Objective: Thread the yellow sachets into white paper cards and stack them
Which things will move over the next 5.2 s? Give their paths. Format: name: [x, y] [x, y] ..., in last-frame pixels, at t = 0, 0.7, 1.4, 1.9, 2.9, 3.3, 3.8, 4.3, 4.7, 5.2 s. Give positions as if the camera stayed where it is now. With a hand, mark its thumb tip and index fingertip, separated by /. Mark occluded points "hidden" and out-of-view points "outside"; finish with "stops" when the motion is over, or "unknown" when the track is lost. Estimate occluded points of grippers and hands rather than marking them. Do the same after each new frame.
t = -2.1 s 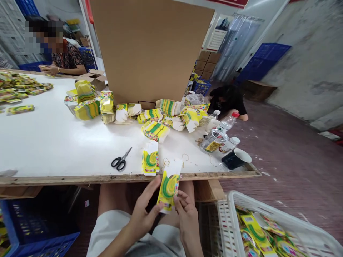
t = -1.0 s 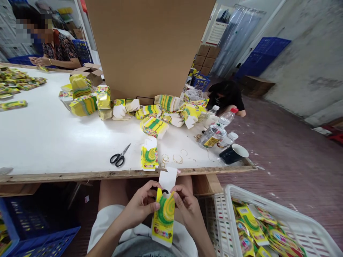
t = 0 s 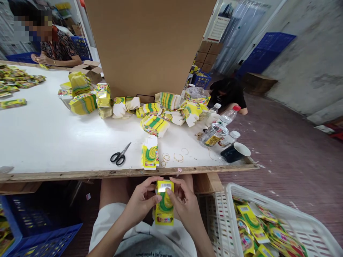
yellow-green paper carton: hidden [150, 158] [155, 183] [157, 183] [160, 200] [158, 200] [252, 213] hidden hidden hidden
yellow-green paper carton: hidden hidden hidden hidden hidden hidden hidden [150, 154] [151, 155] [159, 176]
left hand: [165, 197]/[165, 181] [148, 178]/[154, 171] [150, 182]/[160, 177] [155, 181]/[150, 168] [160, 196]/[163, 178] [160, 194]/[161, 176] [154, 177]/[156, 159] [147, 173]/[152, 173] [154, 171]/[157, 163] [151, 187]/[149, 170]
right hand: [167, 189]/[168, 180] [174, 184]/[173, 184] [160, 191]/[161, 183] [161, 189]/[162, 189] [164, 190]/[163, 178] [163, 189]/[163, 178] [235, 197]/[238, 196] [170, 181]/[169, 183] [164, 183]/[162, 185] [166, 186]/[165, 184]

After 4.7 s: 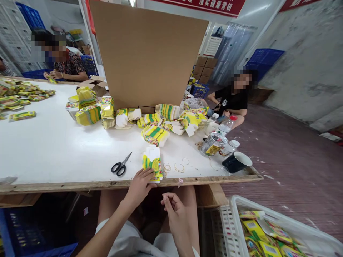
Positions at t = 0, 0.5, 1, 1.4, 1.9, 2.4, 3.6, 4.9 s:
yellow-green paper carton: [152, 164] [160, 186] [155, 194] [160, 194] [162, 215] [163, 211] [263, 237] hidden
yellow-green paper carton: hidden hidden hidden hidden hidden hidden [148, 162] [163, 197]
left hand: [155, 181]/[158, 173] [152, 199]/[150, 180] [154, 190]/[159, 184] [158, 193]/[154, 179] [160, 213]/[159, 197] [162, 208]/[163, 189] [142, 169]/[136, 159] [162, 198]/[157, 177]
right hand: [165, 194]/[163, 196] [167, 197]/[166, 195] [160, 206]/[160, 199] [161, 203]/[162, 207] [171, 199]/[169, 192] [180, 190]/[177, 182] [246, 215]/[253, 210] [168, 204]/[170, 195]

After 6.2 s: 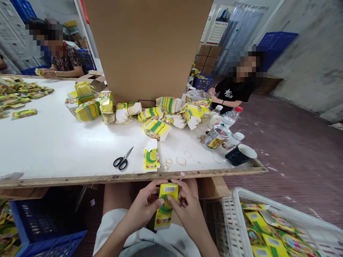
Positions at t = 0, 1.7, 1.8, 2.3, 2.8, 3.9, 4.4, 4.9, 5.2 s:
yellow-green paper carton: hidden [150, 156] [150, 155] [147, 154] [159, 190] [163, 207] [163, 205] stops
left hand: [168, 200]/[170, 182] [152, 172]/[155, 164] [150, 169]/[151, 161] [143, 160]/[137, 152] [151, 185]/[158, 177] [162, 204]/[162, 187] [165, 204]/[168, 185] [163, 201]/[167, 182] [163, 200]/[166, 181]
right hand: [170, 195]/[171, 182] [223, 203]/[217, 198] [212, 200]/[207, 194] [190, 197]/[188, 192] [168, 188]/[168, 186] [172, 194]/[169, 189] [182, 189]/[180, 183] [166, 194]/[167, 182] [167, 193]/[167, 180]

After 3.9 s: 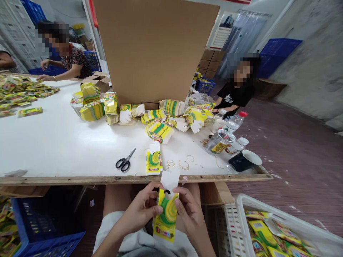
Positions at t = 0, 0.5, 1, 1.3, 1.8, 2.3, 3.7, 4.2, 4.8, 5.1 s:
yellow-green paper carton: hidden hidden hidden hidden [154, 159] [154, 159] [154, 158] [157, 157] [154, 187] [157, 186]
left hand: [167, 209]/[166, 191] [169, 208]/[172, 189] [167, 206]/[171, 186] [167, 204]/[170, 185] [161, 183]/[163, 172] [134, 155]/[141, 149] [151, 180]/[159, 172] [152, 179]/[157, 172] [151, 181]/[158, 181] [155, 182]/[159, 180]
right hand: [176, 199]/[172, 193] [186, 194]/[183, 187] [169, 198]/[170, 186] [171, 197]/[171, 184] unknown

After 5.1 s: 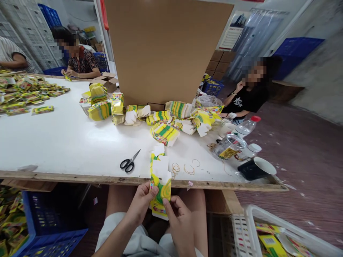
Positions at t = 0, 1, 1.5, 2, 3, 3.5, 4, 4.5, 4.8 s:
yellow-green paper carton: [161, 191] [167, 210] [168, 214] [166, 211] [167, 215] [169, 216] [169, 218] [169, 215] [174, 218]
left hand: [160, 186]/[164, 184] [167, 205]/[170, 191] [170, 207]/[172, 187] [169, 205]/[171, 184] [170, 208]/[170, 189] [170, 206]/[170, 185] [172, 210]/[171, 191] [170, 207]/[168, 188] [174, 209]/[172, 192]
right hand: [165, 199]/[164, 203] [182, 196]/[180, 188] [171, 202]/[172, 189] [170, 198]/[171, 187] [170, 202]/[171, 188] [171, 205]/[173, 190] [171, 205]/[172, 193] [176, 200]/[174, 188] [180, 201]/[179, 193]

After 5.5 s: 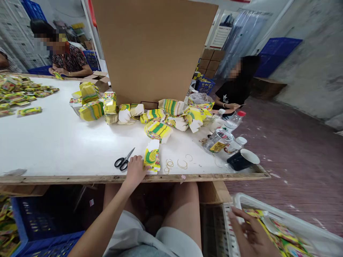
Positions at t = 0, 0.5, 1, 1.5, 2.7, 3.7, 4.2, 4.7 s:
yellow-green paper carton: [151, 157] [173, 185] [160, 193] [164, 191] [167, 207] [273, 227] hidden hidden
left hand: [148, 166]/[146, 159] [163, 189]/[160, 194] [156, 186]/[163, 186] [163, 189]/[157, 170] [168, 204]/[170, 182] unknown
right hand: [231, 215]/[234, 211] [180, 189]/[181, 185] [167, 196]/[166, 192] [167, 195]/[168, 191] [172, 196]/[174, 184] [277, 223]/[288, 222] [168, 170]/[168, 168] [156, 167]/[158, 164]

